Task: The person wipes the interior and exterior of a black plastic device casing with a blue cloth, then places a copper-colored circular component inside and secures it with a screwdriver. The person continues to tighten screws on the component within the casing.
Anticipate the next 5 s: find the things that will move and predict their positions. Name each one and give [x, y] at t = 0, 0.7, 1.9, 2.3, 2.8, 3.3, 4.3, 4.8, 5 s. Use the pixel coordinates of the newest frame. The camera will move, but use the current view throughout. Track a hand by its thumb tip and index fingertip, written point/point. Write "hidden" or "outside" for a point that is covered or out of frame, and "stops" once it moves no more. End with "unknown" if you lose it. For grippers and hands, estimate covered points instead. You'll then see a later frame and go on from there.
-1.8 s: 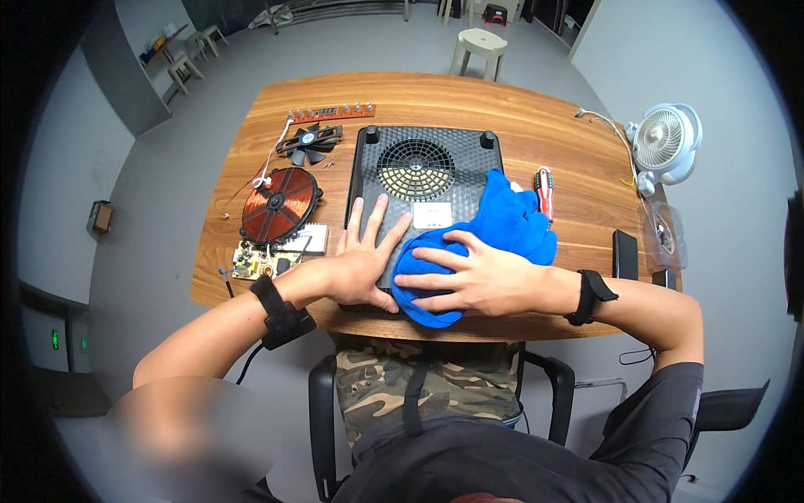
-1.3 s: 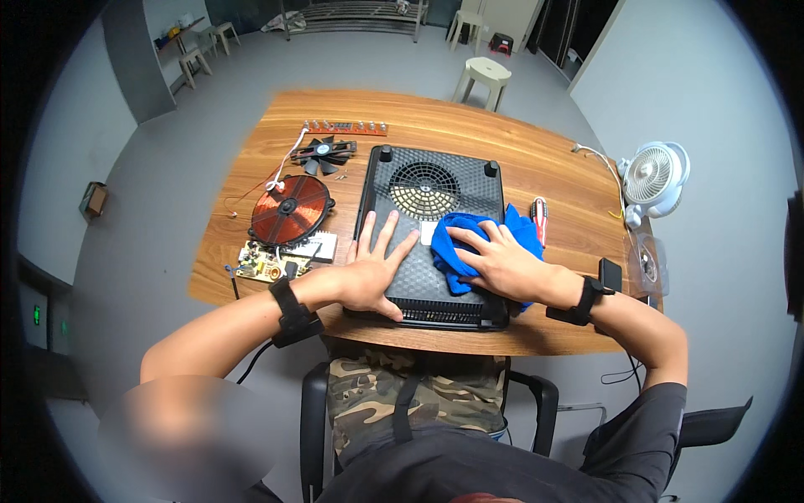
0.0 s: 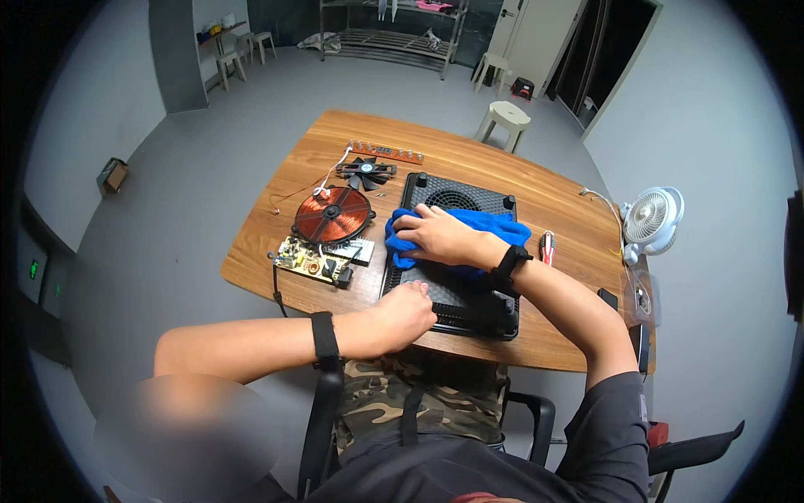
blue cloth: [465, 233] [456, 256] [524, 235] [567, 213] [568, 222] stops
left hand: [407, 323]/[416, 305] [434, 237]/[455, 219] [426, 261]/[446, 233] [436, 258]/[448, 232] [434, 256]/[446, 233] [434, 254]/[445, 233] [426, 256]/[439, 231] [518, 249]/[494, 207] [534, 251]/[509, 203]
right hand: [405, 260]/[398, 244] [406, 311]/[390, 302] [514, 236]/[502, 224] [564, 196]/[565, 180] [502, 208]/[506, 196] [499, 209]/[503, 196] [498, 202]/[501, 189] [496, 174]/[504, 164] [496, 165]/[500, 155]

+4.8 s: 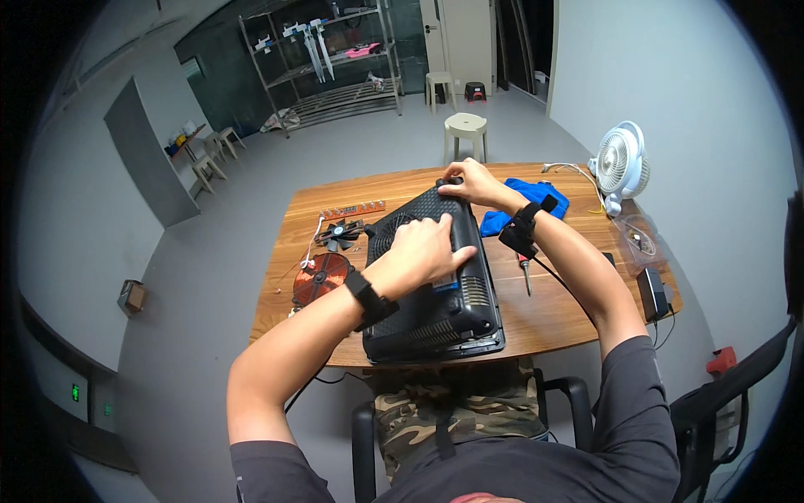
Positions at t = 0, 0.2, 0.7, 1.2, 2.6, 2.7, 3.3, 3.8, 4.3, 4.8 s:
black plastic casing: [427, 279] [422, 278] [390, 263] [342, 263] [430, 284] stops
left hand: [471, 252]/[441, 225] [485, 249]/[451, 216] [419, 222]/[391, 189] [325, 215]/[322, 179] [360, 290]/[361, 258] [361, 294]/[360, 265] [364, 294]/[358, 266] [374, 298]/[358, 271] [374, 298]/[356, 271] [333, 291]/[331, 279]
right hand: [440, 193]/[446, 181] [433, 186]/[437, 175] [463, 232]/[461, 224] [474, 259]/[471, 239] [474, 247]/[484, 246] [474, 249]/[483, 245] [478, 250]/[486, 247] [490, 257]/[493, 246] [486, 251]/[491, 245] [473, 230]/[484, 218]

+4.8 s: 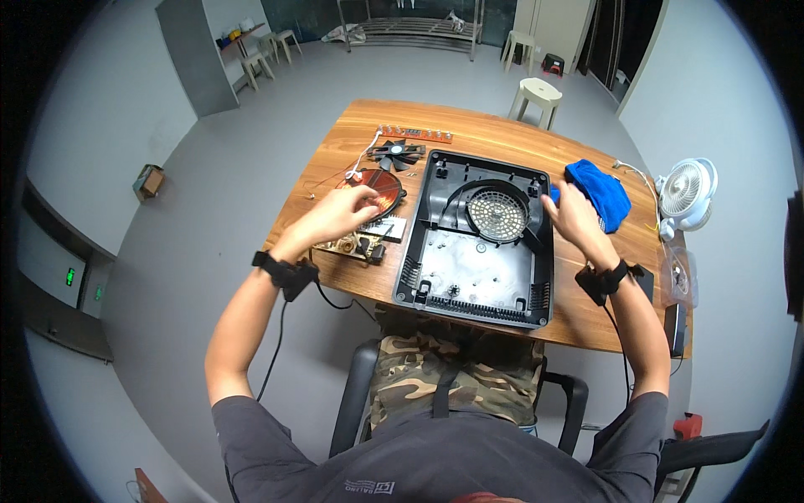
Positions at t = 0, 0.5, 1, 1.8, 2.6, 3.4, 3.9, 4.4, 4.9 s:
round copper coil: [374, 194] [374, 194] [362, 197] [380, 195] [421, 143] [521, 180] [507, 194] [490, 203] [486, 209]
main circuit board: [364, 241] [364, 241] [352, 240] [355, 248] [374, 221] [503, 269] [490, 259] [488, 268] [494, 274]
left hand: [377, 213]/[377, 200] [341, 262]/[341, 229] [337, 260]/[328, 228] [334, 263]/[338, 225] [335, 245]/[326, 203] [455, 289]/[448, 243] [452, 275]/[447, 234] [453, 283]/[445, 245] [463, 286]/[455, 255]
right hand: [540, 198]/[554, 189] [385, 183]/[403, 179] [377, 189]/[393, 188] [406, 179]/[406, 191] [460, 138]/[451, 147] [556, 176]/[547, 184] [535, 184]/[531, 189] [519, 191]/[512, 196] [511, 197]/[511, 197]

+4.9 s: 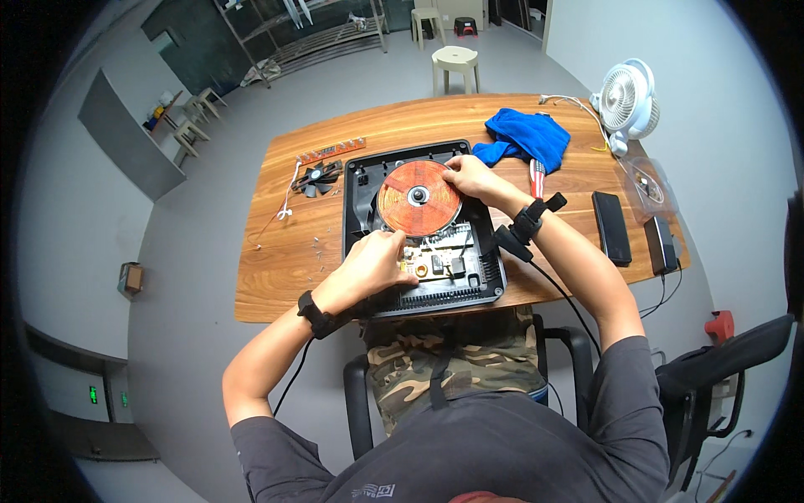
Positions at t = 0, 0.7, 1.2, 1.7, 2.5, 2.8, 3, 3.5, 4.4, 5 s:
main circuit board: [431, 260] [410, 262] [417, 263] [416, 261] [420, 261] [413, 263] stops
red and white screwdriver: [536, 180] [536, 180] [536, 180] [536, 180] [546, 189] [544, 179] [524, 152] [425, 164] [387, 196] [396, 196]
left hand: [415, 280]/[397, 254] [366, 282]/[377, 247] [377, 283]/[382, 242] [373, 284]/[382, 246] [376, 281]/[383, 246] [346, 251]/[351, 228] [318, 229]/[319, 222] [330, 231]/[328, 228] [357, 245]/[360, 236] [358, 244]/[361, 240]
right hand: [439, 175]/[440, 175] [447, 211]/[445, 184] [463, 275]/[461, 248] [465, 265]/[467, 244] [533, 175]/[550, 171] [536, 162]/[546, 156] [523, 135]/[532, 129] [424, 151]/[440, 134] [394, 199]/[399, 165] [404, 200]/[411, 166]

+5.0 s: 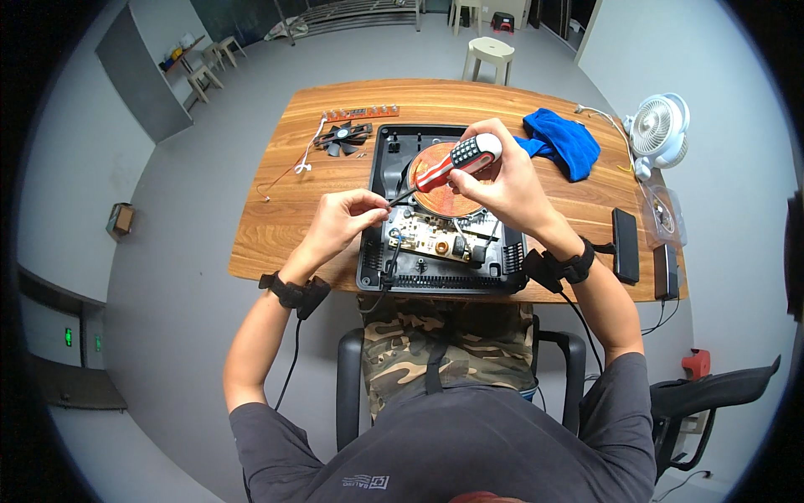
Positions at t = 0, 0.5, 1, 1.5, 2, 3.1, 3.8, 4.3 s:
red and white screwdriver: [445, 169] [450, 172] [450, 173] [450, 180] [448, 176] [386, 191] [378, 216] [384, 215]
left hand: [382, 212]/[386, 208] [387, 211]/[391, 207] [389, 214]/[393, 207] [395, 227]/[403, 204] [385, 255]/[399, 208] [389, 254]/[394, 221] [393, 239]/[397, 223] [394, 237]/[404, 211]
right hand: [452, 175]/[464, 142] [454, 179]/[468, 146] [455, 180]/[468, 147] [457, 184]/[468, 150] [451, 181]/[463, 147] [394, 205]/[387, 165] [394, 232]/[373, 200] [397, 229]/[379, 197]

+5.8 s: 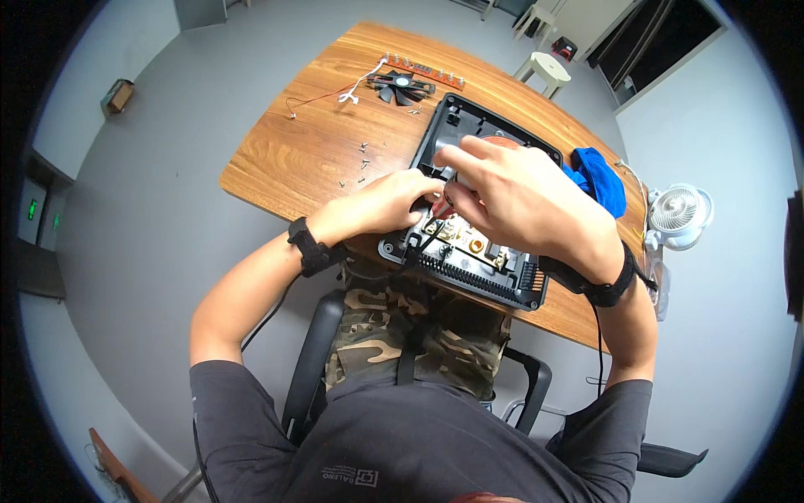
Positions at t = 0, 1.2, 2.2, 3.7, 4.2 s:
right hand: [452, 188]/[463, 169] [461, 179]/[487, 167] [460, 184]/[479, 169] [464, 207]/[470, 176] [458, 198]/[470, 174]

